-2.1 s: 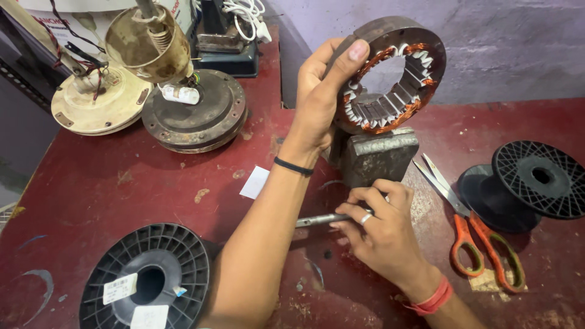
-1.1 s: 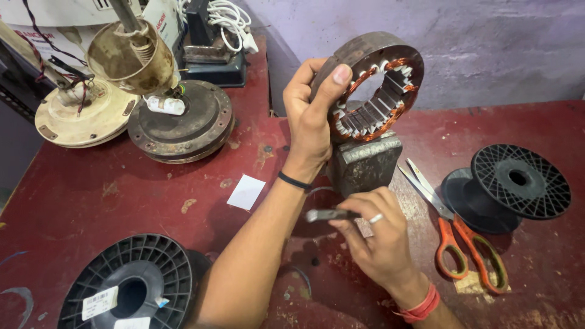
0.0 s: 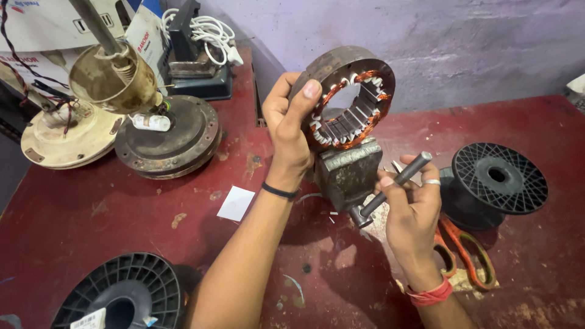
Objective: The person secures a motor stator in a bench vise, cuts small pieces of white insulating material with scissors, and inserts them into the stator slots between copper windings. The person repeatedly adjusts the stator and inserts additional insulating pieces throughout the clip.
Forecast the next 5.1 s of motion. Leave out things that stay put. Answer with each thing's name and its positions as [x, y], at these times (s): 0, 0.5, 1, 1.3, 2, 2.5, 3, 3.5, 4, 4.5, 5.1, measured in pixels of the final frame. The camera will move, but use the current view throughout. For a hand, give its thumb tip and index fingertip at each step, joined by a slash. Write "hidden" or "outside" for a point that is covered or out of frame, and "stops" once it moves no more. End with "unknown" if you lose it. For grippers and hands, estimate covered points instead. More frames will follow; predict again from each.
left hand: [311, 85]/[315, 85] [309, 88]/[314, 88] [309, 92]/[313, 94] [307, 92]/[312, 95] [308, 92]/[313, 94] [311, 96]/[316, 96] [300, 95]/[312, 83] [296, 91]/[314, 81] stops
right hand: [388, 180]/[404, 161] [403, 176]/[393, 163] [418, 171]/[403, 163] [420, 173]/[408, 161] [415, 178]/[438, 163] [411, 183]/[436, 173] [405, 185]/[425, 188] [413, 185]/[418, 212] [395, 186]/[403, 195] [365, 199]/[369, 188] [360, 198]/[366, 182]

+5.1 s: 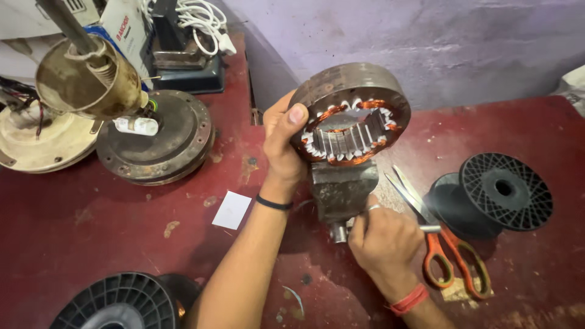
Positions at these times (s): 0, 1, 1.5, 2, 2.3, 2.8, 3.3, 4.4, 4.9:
metal bench vise with handle: [343, 193] [349, 196] [347, 202] [348, 201] [348, 197] [348, 199] [347, 197] [348, 201] [353, 204]
left hand: [298, 111]/[325, 95] [369, 204]/[304, 160] [369, 231]/[338, 195] [365, 222]/[337, 194] [364, 221]/[337, 191] [368, 187]/[330, 170] [350, 182]/[339, 172] [346, 189]/[338, 177] [351, 188]/[344, 173]
right hand: [363, 212]/[370, 195] [365, 228]/[371, 228] [372, 263]/[386, 255] [365, 250]/[386, 251] [366, 247]/[377, 244] [370, 253]/[375, 247] [364, 246]/[373, 242] [347, 266]/[375, 250] [353, 268]/[381, 253]

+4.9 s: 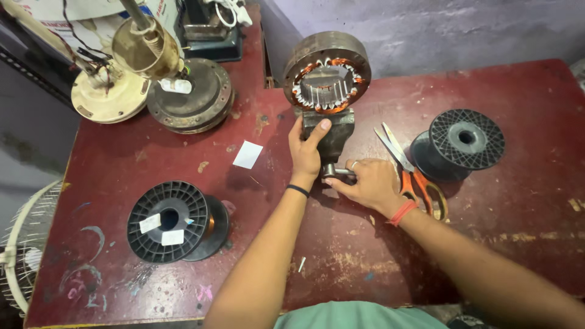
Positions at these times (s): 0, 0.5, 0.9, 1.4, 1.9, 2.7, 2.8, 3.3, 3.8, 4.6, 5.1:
left hand: [325, 121]/[323, 112] [314, 184]/[306, 177] [324, 184]/[317, 166] [314, 177]/[307, 167] [342, 201]/[342, 199] [244, 100]/[250, 75] [245, 64]/[258, 46] [308, 26]/[325, 50] [310, 24]/[332, 57] [298, 9]/[329, 49] [299, 8]/[334, 55]
right hand: [327, 183]/[351, 175] [361, 180]/[375, 166] [369, 180]/[369, 172] [380, 167]/[380, 151] [322, 144]/[330, 139] [316, 150]/[320, 139] [311, 144]/[319, 138] [294, 142]/[306, 147] [287, 144]/[275, 143] [281, 128]/[297, 120] [346, 131]/[348, 121]

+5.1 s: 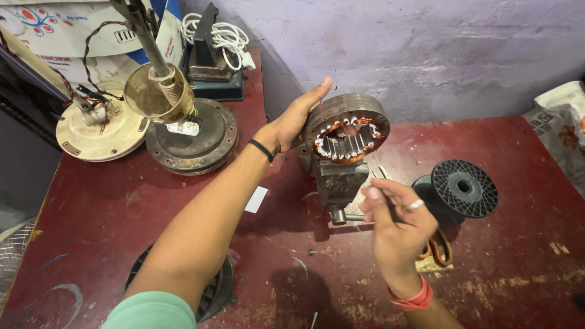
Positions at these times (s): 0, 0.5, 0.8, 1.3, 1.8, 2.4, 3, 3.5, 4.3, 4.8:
left hand: [325, 77]/[352, 116] [325, 78]/[357, 117] [328, 81]/[356, 124] [325, 82]/[348, 116] [328, 95]/[345, 115] [324, 107]/[343, 123] [322, 108]/[341, 127] [325, 108]/[342, 122] [324, 116]/[335, 127] [325, 119]/[338, 128]
right hand: [373, 192]/[374, 182] [339, 175]/[350, 175] [349, 164]/[348, 164] [350, 157]/[350, 160] [357, 159]/[358, 159] [351, 164]/[355, 165] [353, 169]/[356, 172] [349, 182]/[358, 179] [361, 158]/[363, 125] [361, 161]/[362, 120]

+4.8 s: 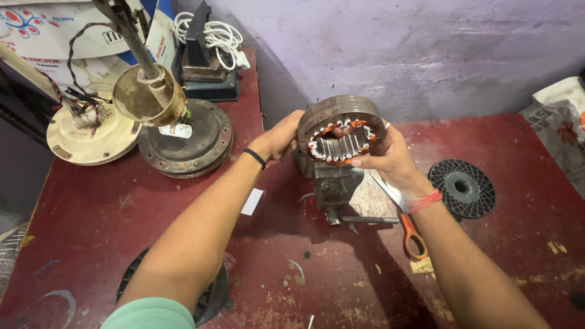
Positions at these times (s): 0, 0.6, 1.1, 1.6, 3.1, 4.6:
black wire spool with white labels: [207, 292] [207, 292] [207, 292] [207, 292] [178, 281] [319, 293]
left hand: [318, 121]/[332, 130] [317, 115]/[328, 122] [312, 111]/[330, 123] [312, 110]/[331, 124] [216, 302]/[160, 237] [319, 90]/[331, 103]
right hand: [355, 164]/[356, 121] [352, 163]/[355, 126] [371, 156]/[385, 136] [350, 184]/[352, 181] [348, 285]/[350, 285] [347, 183]/[357, 173]

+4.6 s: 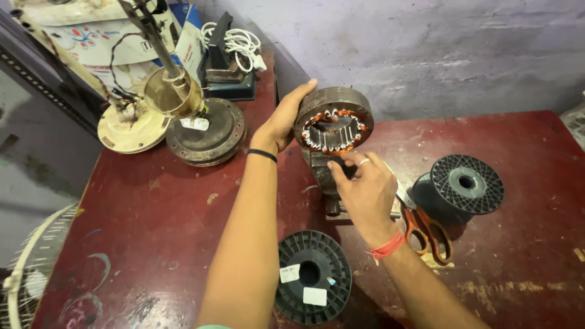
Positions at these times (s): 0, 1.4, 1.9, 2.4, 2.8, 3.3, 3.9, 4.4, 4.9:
left hand: [310, 82]/[324, 94] [301, 103]/[320, 111] [302, 111]/[321, 113] [302, 110]/[321, 111] [305, 112]/[326, 114] [297, 126]/[319, 126] [327, 162]/[330, 128] [334, 141]/[328, 113] [330, 148]/[323, 114]
right hand: [333, 165]/[342, 156] [328, 159]/[333, 159] [331, 165]/[344, 168] [329, 161]/[339, 157] [333, 162]/[338, 165] [343, 147]/[352, 103] [338, 151]/[343, 120] [342, 149]/[344, 120] [344, 152]/[345, 124]

